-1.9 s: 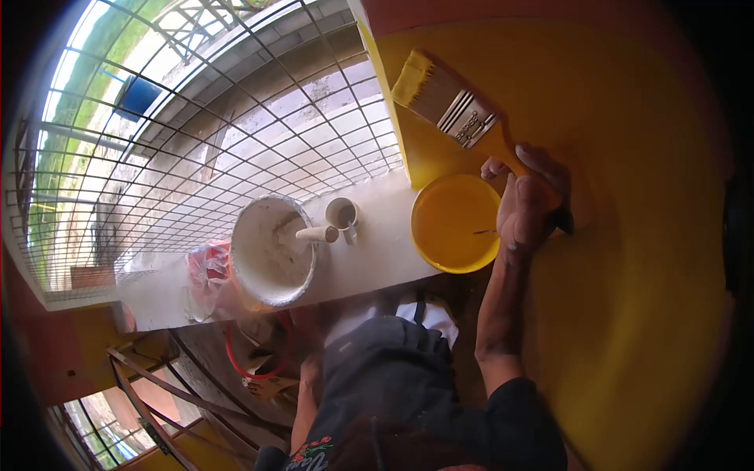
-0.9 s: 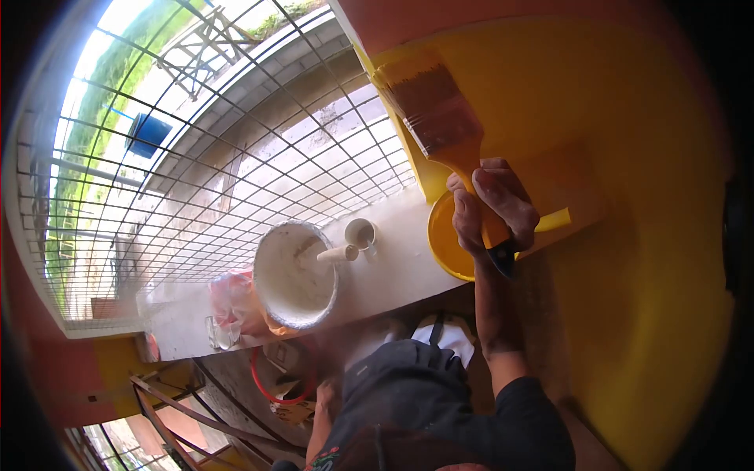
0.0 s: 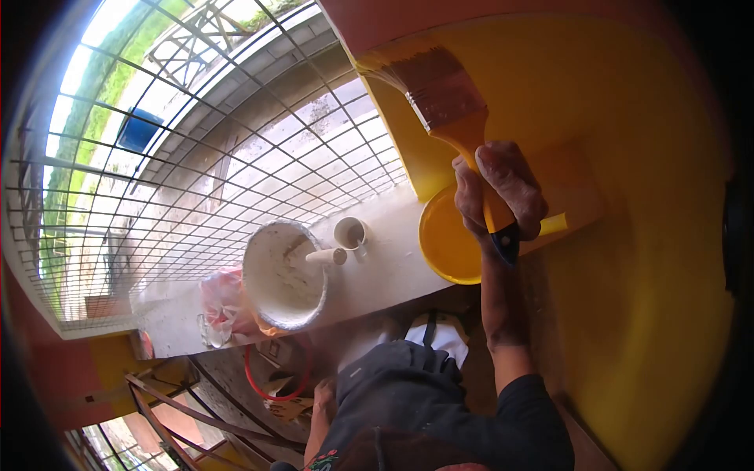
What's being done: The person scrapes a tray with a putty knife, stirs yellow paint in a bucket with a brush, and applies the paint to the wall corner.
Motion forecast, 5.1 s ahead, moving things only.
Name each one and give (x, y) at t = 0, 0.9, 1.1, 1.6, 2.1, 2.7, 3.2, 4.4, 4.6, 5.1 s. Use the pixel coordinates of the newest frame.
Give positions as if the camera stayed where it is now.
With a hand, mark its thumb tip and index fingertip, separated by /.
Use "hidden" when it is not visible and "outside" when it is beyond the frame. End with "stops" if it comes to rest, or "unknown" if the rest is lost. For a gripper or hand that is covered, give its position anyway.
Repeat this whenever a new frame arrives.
wide paintbrush with orange handle: (463, 134) (480, 121) (482, 120) (495, 116) (504, 112) (514, 109) hidden (547, 100) (550, 98) (558, 97)
right hand: (451, 162)/(487, 150) (472, 147)/(511, 139) (475, 146)/(513, 138) (489, 141)/(527, 136) (499, 137)/(536, 132) (509, 133)/(542, 128) unknown

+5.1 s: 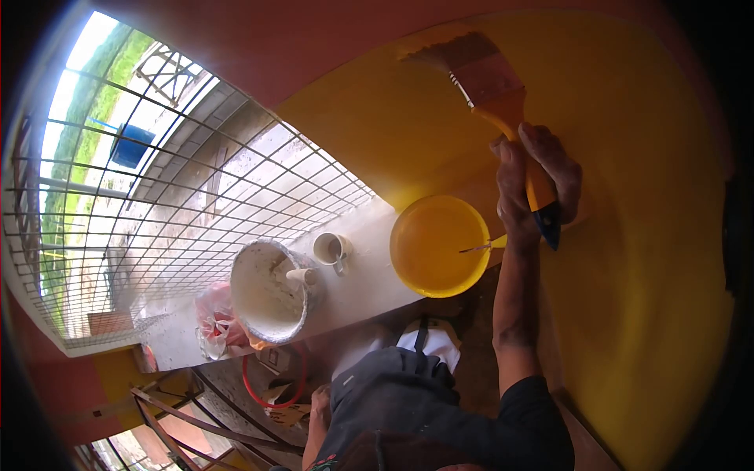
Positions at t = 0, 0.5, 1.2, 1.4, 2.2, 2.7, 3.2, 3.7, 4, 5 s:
wide paintbrush with orange handle: (502, 112) (513, 108) (526, 101) (531, 100) (545, 96) (550, 94) (557, 92) (565, 90) (572, 90) (442, 178)
right hand: (509, 142)/(535, 135) (520, 137)/(546, 129) (534, 133)/(558, 124) (540, 131)/(563, 123) (550, 127)/(571, 119) (556, 125)/(578, 118) (547, 122)/(577, 118) (567, 119)/(588, 113) (578, 120)/(595, 113) (533, 209)/(482, 169)

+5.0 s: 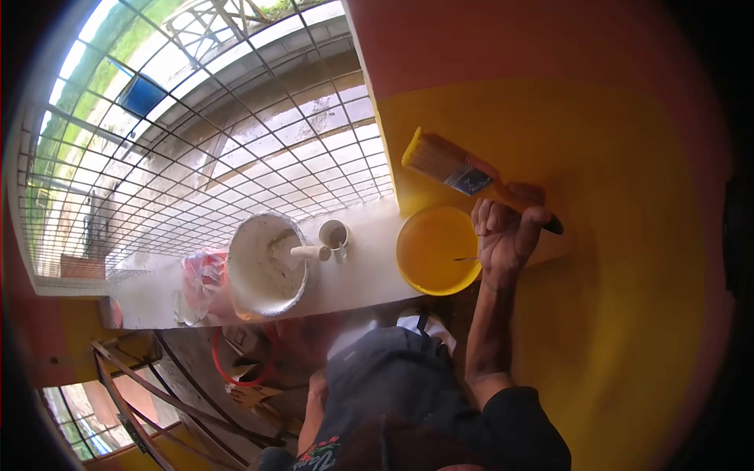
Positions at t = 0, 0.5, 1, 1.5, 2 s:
wide paintbrush with orange handle: (485, 186) (490, 138) (474, 152) (462, 129) (467, 127)
left hand: (327, 371)/(330, 372) (329, 379)/(333, 381) (326, 390)/(328, 389) (332, 395)/(335, 396) (331, 393)/(335, 394)
right hand: (544, 219)/(513, 187) (522, 153)/(522, 141) (514, 167)/(513, 150) (497, 136)/(494, 120) (501, 137)/(497, 123)

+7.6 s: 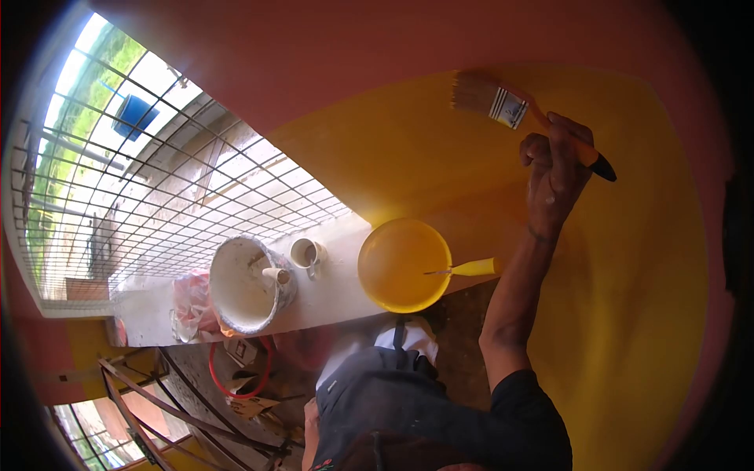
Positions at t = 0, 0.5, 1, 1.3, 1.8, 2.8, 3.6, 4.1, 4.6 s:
wide paintbrush with orange handle: (527, 118) (537, 115) (547, 114) (553, 115) (603, 154) (429, 164) (426, 181) (475, 138) (476, 145)
right hand: (562, 129)/(554, 118) (569, 128)/(560, 118) (577, 127)/(571, 117) (583, 129)/(577, 119) (625, 178)/(617, 165) (470, 188)/(463, 170) (474, 191)/(457, 172) (520, 150)/(506, 136) (525, 157)/(513, 143)

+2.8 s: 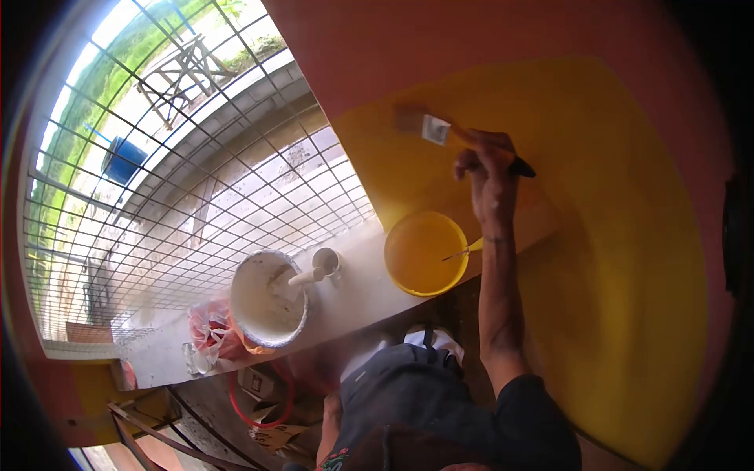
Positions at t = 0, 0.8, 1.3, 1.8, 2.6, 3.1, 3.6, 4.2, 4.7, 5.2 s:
wide paintbrush with orange handle: (455, 137) (458, 145) (482, 116) (484, 119) (419, 248) (413, 244) (447, 287) (505, 276) (629, 174) (627, 144)
left hand: (345, 393)/(345, 392) (350, 393)/(353, 392) (355, 395)/(354, 395) (351, 391)/(354, 391) (346, 384)/(353, 382) (331, 404)/(335, 401) (201, 321)/(215, 321) (229, 110)/(220, 72) (253, 84)/(240, 84) (228, 98)/(215, 96)
right hand: (487, 148)/(478, 138) (492, 144)/(477, 136) (513, 118)/(502, 111) (518, 122)/(508, 116) (418, 243)/(427, 243) (413, 241)/(420, 241) (461, 300)/(459, 290) (539, 293)/(522, 280) (642, 206)/(636, 185) (638, 165)/(630, 154)

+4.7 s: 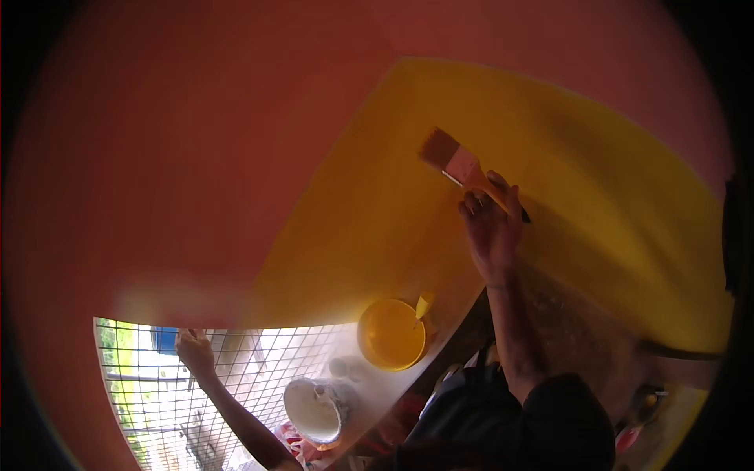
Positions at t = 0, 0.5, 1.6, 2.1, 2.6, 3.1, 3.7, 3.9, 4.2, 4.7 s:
wide paintbrush with orange handle: (474, 175) (464, 131) (440, 117) (436, 103) (418, 94) stops
right hand: (516, 192)/(492, 177) (494, 137)/(477, 135) (462, 123)/(450, 116) (432, 115)/(439, 100) (410, 104)/(419, 89) stops

